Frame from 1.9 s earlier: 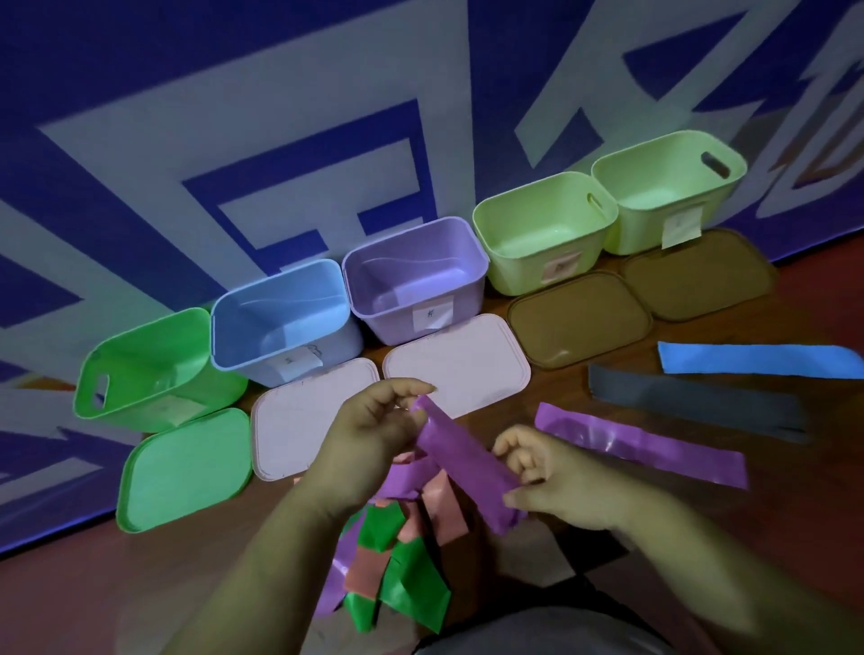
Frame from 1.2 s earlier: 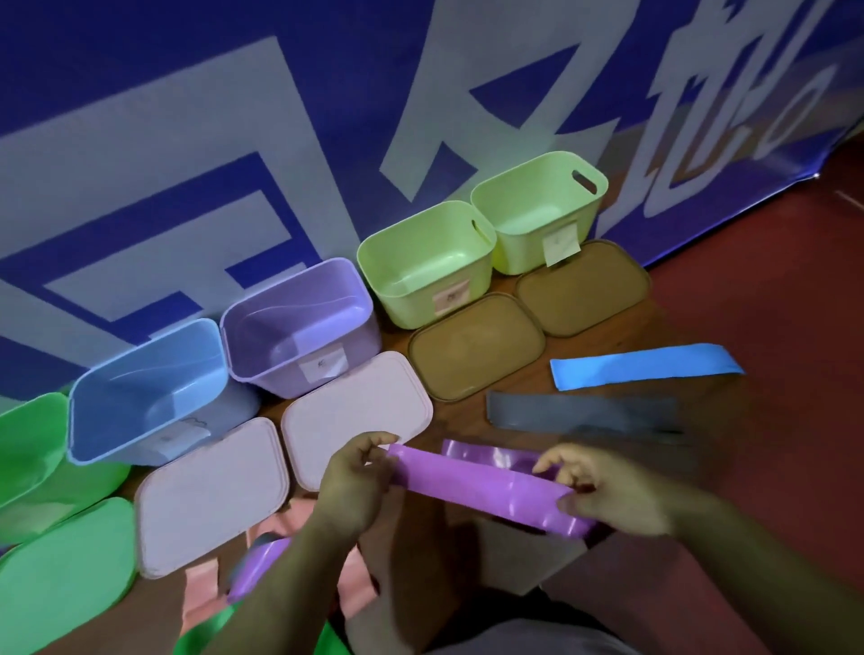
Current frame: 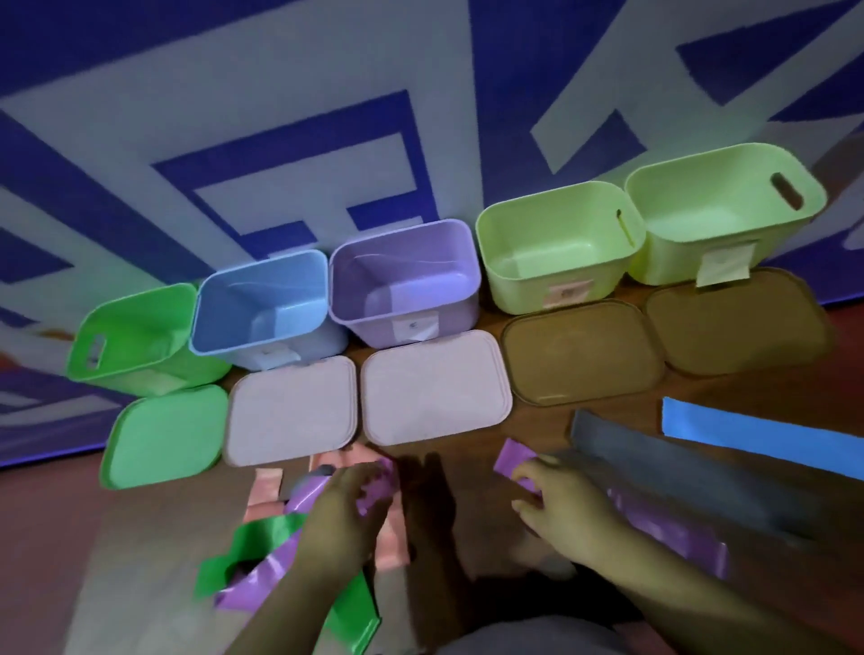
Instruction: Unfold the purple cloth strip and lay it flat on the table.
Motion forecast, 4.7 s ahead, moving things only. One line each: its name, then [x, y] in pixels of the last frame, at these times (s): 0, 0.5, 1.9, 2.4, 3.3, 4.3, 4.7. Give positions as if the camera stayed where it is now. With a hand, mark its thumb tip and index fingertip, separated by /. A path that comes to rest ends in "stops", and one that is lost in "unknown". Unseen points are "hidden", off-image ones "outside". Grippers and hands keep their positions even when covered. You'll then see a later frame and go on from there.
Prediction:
purple cloth strip: [317, 492] [330, 494] [301, 505] [300, 511] [279, 473] [452, 507] [570, 512]
left hand: [388, 505]/[386, 478] [292, 525]/[293, 489] [263, 502]/[256, 504] [265, 513]/[252, 523] [262, 524]/[262, 508] [374, 502]/[379, 481] [479, 451]/[487, 448]
right hand: [518, 508]/[514, 484] [384, 498]/[379, 476] [357, 497]/[325, 478] [347, 479]/[317, 468] [284, 424]/[273, 401] [569, 486]/[569, 465] [681, 534]/[677, 527]

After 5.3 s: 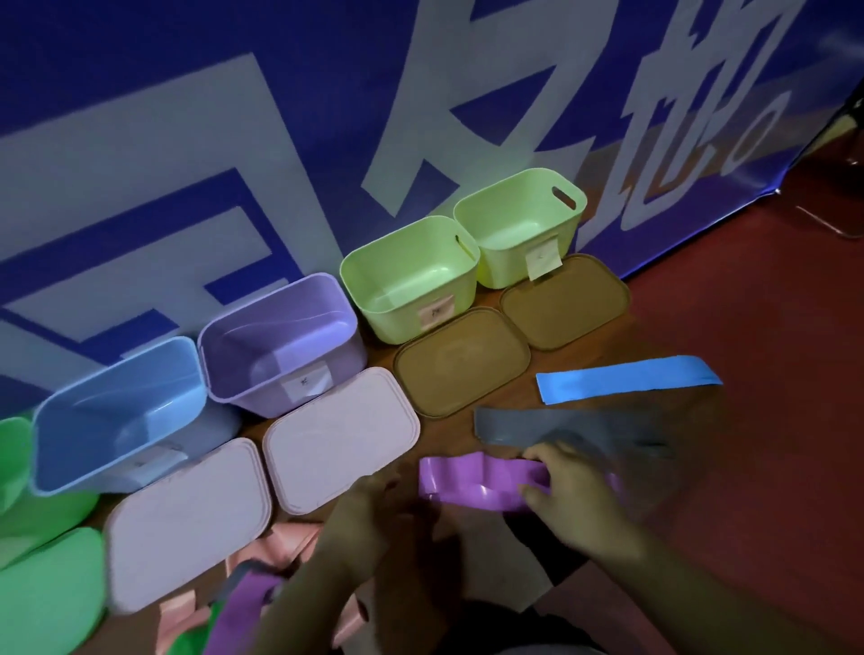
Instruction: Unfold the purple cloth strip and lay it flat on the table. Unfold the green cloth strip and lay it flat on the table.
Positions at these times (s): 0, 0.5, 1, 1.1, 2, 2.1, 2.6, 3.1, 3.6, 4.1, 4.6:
purple cloth strip: [240, 614] [197, 645] outside outside [278, 586] [310, 572] [479, 499] [496, 491] [515, 468] stops
left hand: [407, 520]/[421, 480] outside/[209, 619] outside outside outside outside [368, 514]/[380, 510] [429, 499]/[431, 468] [294, 590]/[291, 554] outside outside
right hand: [523, 486]/[525, 459] [335, 574]/[332, 542] [233, 627]/[236, 586] [230, 620]/[229, 569] [287, 512]/[265, 515] [326, 504]/[309, 503] [552, 485]/[542, 483] [573, 486]/[572, 459] [413, 544]/[409, 514] [251, 633]/[251, 607] [181, 647]/[177, 611]

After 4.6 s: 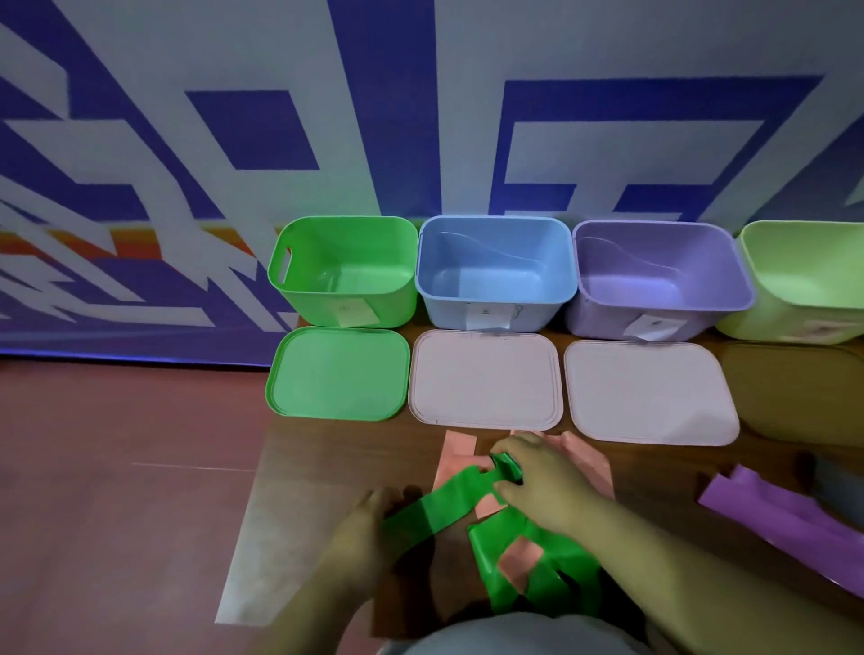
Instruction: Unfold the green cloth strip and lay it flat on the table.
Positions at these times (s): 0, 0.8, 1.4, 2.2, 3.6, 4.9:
green cloth strip: [439, 506] [437, 506] [394, 484] [379, 464] [297, 472] [297, 472]
green cloth strip: hidden hidden [548, 545] hidden [578, 562] [444, 458]
left hand: [414, 533]/[407, 505] [391, 559]/[387, 537] [296, 535]/[290, 526] [269, 499]/[275, 473] [552, 532]/[561, 496] [379, 505]/[378, 471]
right hand: [500, 484]/[492, 451] [527, 462]/[507, 452] [496, 444]/[477, 429] [428, 476]/[436, 450] [606, 565]/[598, 544] [527, 388]/[520, 383]

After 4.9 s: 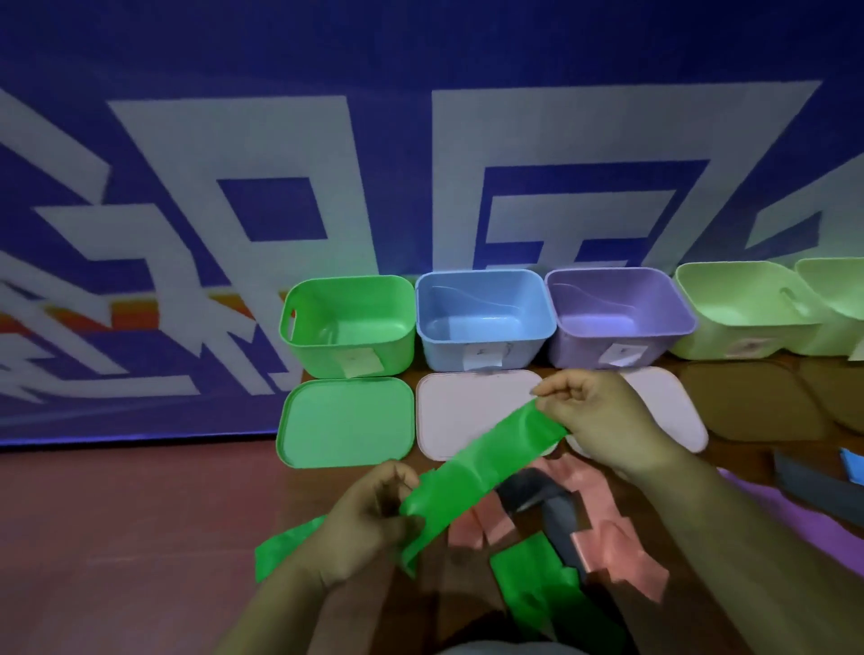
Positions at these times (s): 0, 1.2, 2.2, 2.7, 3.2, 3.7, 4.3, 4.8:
green cloth strip: [475, 473] [341, 531] [317, 528] [317, 528] [317, 528] [317, 528] [317, 528] hidden
green cloth strip: [537, 581] [537, 581] [570, 603] [573, 617] [579, 609] [621, 525] [546, 444] [391, 507]
left hand: [417, 529]/[411, 498] [382, 541]/[392, 504] [557, 571]/[567, 536] [568, 596]/[568, 569] [563, 604]/[566, 576] [599, 529]/[602, 518] [503, 487]/[505, 440] [321, 548]/[341, 518]
right hand: [538, 403]/[533, 398] [510, 526]/[510, 512] [626, 643]/[626, 635] [625, 642]/[614, 636] [635, 630]/[627, 615] [673, 515]/[660, 503] [604, 379]/[593, 380] [468, 451]/[457, 451]

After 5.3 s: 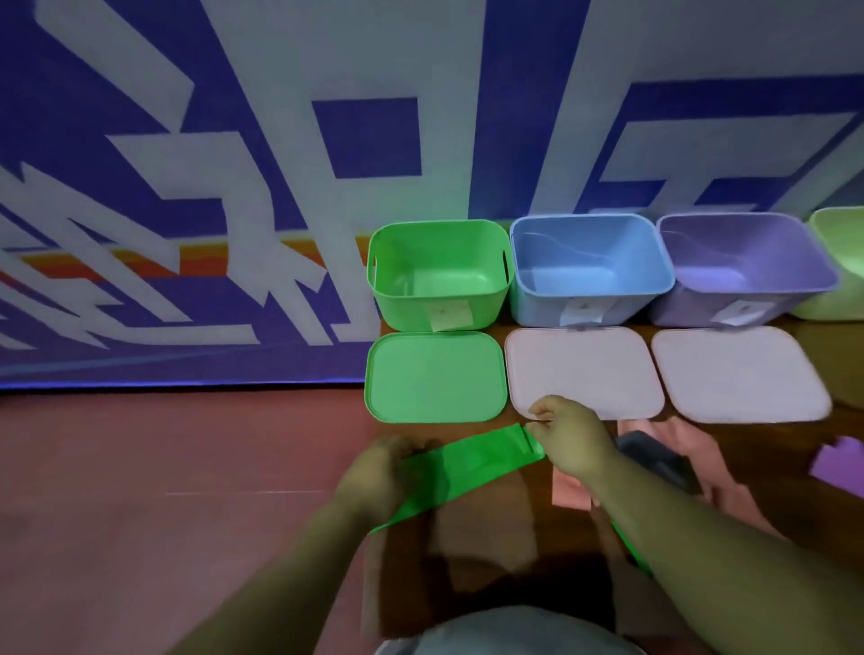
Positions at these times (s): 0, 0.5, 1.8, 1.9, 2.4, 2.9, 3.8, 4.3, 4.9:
green cloth strip: [459, 469] [465, 462] [478, 480] [478, 480] [478, 480] [478, 480] hidden hidden hidden
green cloth strip: [630, 547] [624, 517] [633, 546] [635, 546] [632, 506] [519, 440] [456, 462] [442, 466] [442, 466]
gray cloth strip: [657, 458] [657, 458] [657, 458] [657, 458] [657, 458] [657, 458] [657, 458] [657, 458] [678, 492]
left hand: [419, 474]/[433, 448] [469, 492]/[472, 455] [637, 508]/[645, 507] [643, 510]/[646, 508] [604, 504]/[621, 512] [470, 456]/[482, 452] [478, 485]/[477, 454] [597, 489]/[600, 456] [639, 476]/[645, 429]
right hand: [532, 425]/[531, 415] [637, 512]/[635, 505] [712, 570]/[717, 556] [706, 570]/[715, 564] [711, 542]/[719, 518] [599, 455]/[598, 440] [596, 503]/[594, 485] [700, 560]/[715, 559] [709, 581]/[718, 563]

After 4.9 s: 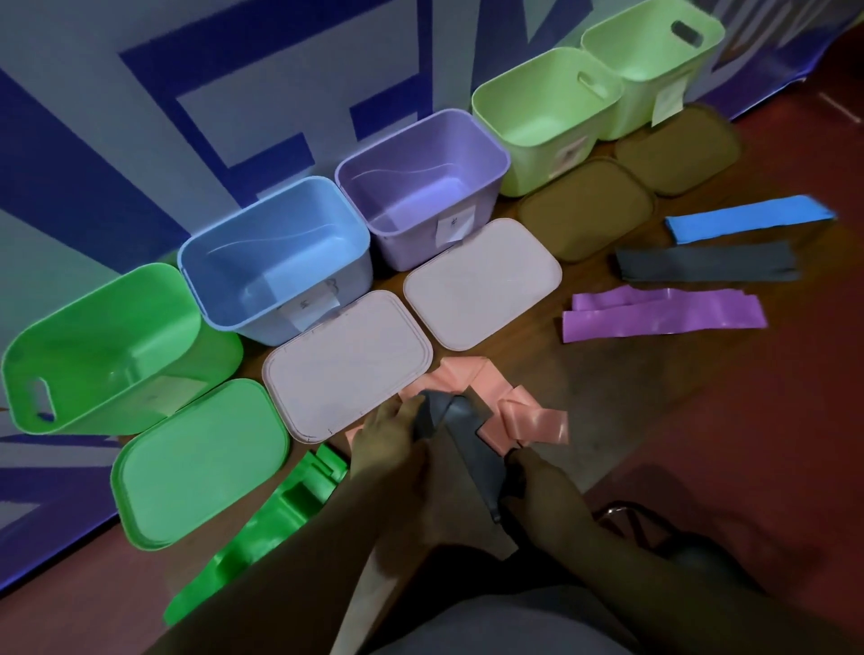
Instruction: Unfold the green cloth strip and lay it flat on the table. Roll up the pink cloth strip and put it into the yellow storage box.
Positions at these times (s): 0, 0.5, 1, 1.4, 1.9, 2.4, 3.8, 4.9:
gray cloth strip: [463, 435] [470, 435] [428, 429] [501, 415] [695, 263] [769, 213] [671, 265] [671, 265]
pink cloth strip: [379, 465] [379, 465] [379, 465] [379, 465] hidden hidden [380, 464] [393, 438]
left hand: [426, 441]/[418, 390] [414, 444]/[423, 431] [328, 463]/[337, 449] [398, 411]/[410, 399] [582, 270]/[591, 257] [667, 242]/[665, 228] [377, 485]/[358, 454] [406, 449]/[396, 423]
right hand: [509, 502]/[509, 482] [523, 478]/[509, 458] [537, 433]/[525, 418] [620, 384]/[615, 372] [778, 282]/[786, 271] [804, 270]/[803, 262] [431, 462]/[421, 442] [427, 420]/[418, 390]

